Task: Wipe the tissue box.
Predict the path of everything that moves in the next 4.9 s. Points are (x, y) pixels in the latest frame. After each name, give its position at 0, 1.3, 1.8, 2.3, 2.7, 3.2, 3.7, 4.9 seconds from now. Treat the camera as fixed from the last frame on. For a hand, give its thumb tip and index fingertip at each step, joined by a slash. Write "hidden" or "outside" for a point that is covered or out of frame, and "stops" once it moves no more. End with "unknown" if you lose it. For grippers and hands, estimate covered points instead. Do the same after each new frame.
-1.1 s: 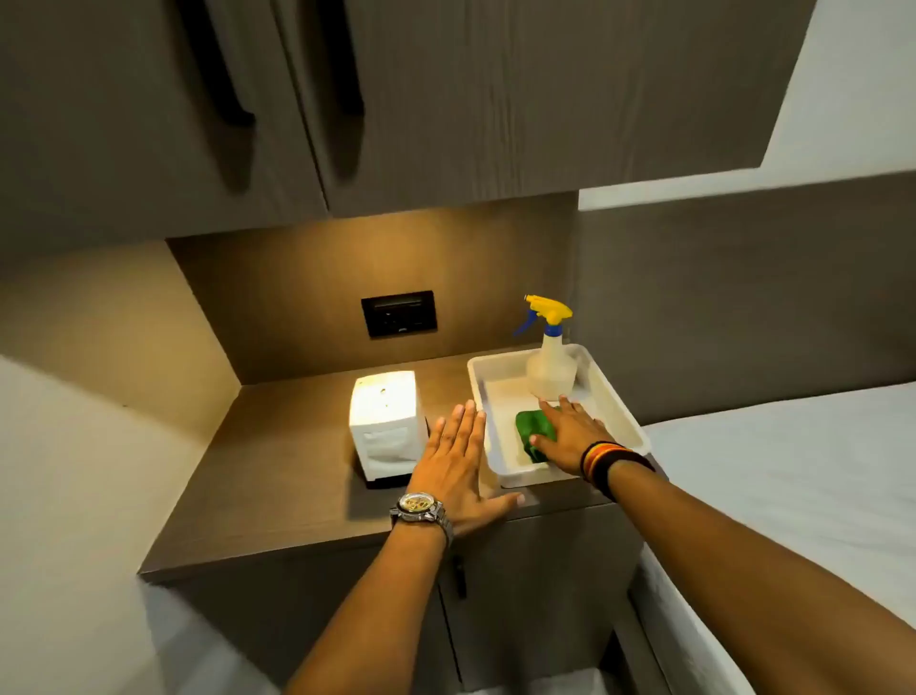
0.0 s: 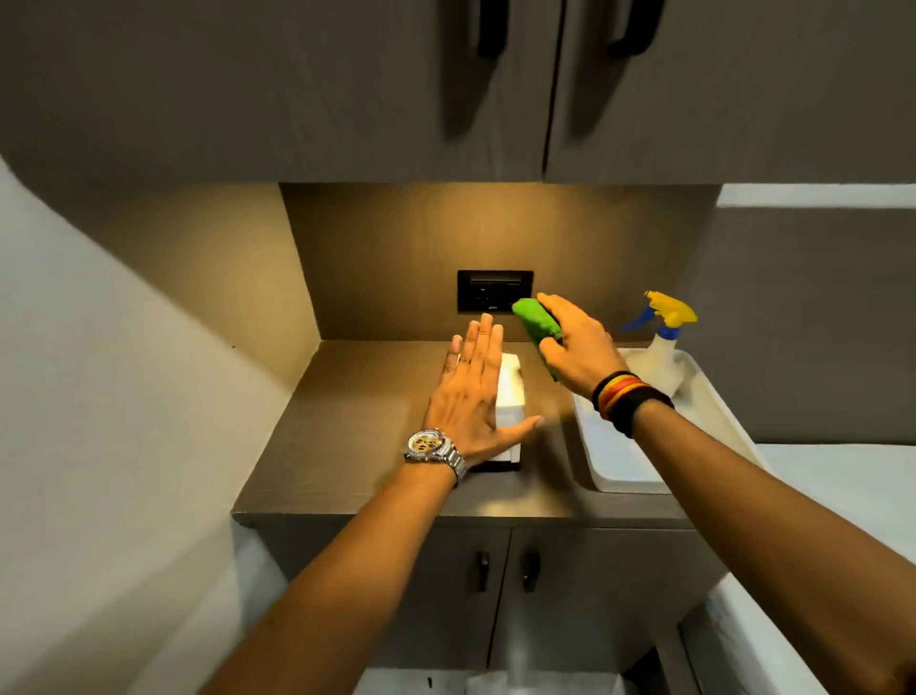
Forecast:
green cloth: (538, 324) (501, 393) (480, 381) (475, 364) (509, 377) (485, 393) (572, 419) (542, 388)
left hand: (541, 415)/(494, 330) (522, 435)/(451, 378) (529, 417)/(457, 378) (531, 425)/(457, 376) (535, 429)/(453, 379) (533, 431)/(453, 381) (510, 441)/(442, 365) (514, 382)/(507, 358)
right hand: (546, 343)/(544, 299) (513, 408)/(495, 370) (491, 403)/(462, 375) (482, 384)/(460, 356) (520, 381)/(500, 357) (511, 405)/(472, 393) (586, 422)/(586, 385) (543, 402)/(539, 370)

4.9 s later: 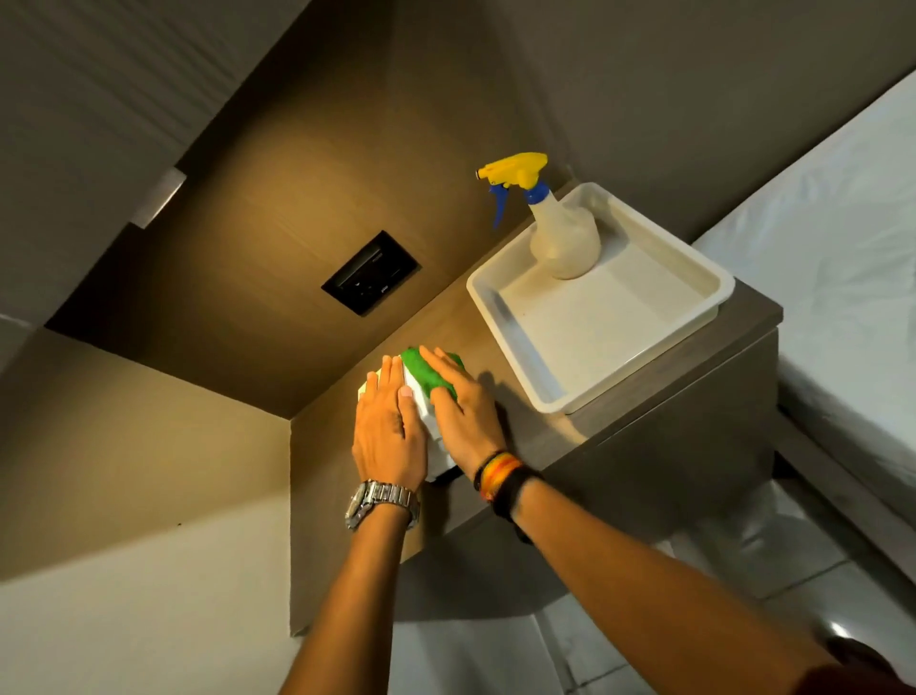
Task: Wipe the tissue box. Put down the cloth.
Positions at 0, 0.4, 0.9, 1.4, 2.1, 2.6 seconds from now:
green cloth: (431, 373) (430, 360) (435, 374) (423, 361) (494, 283) (571, 321)
left hand: (399, 390)/(391, 360) (400, 388)/(386, 361) (400, 388)/(390, 359) (399, 390)/(388, 360) (407, 377)/(389, 347) (522, 347)/(491, 311)
right hand: (437, 389)/(420, 354) (445, 370)/(428, 343) (452, 387)/(434, 349) (442, 374)/(422, 344) (522, 308)/(477, 263) (557, 362)/(564, 311)

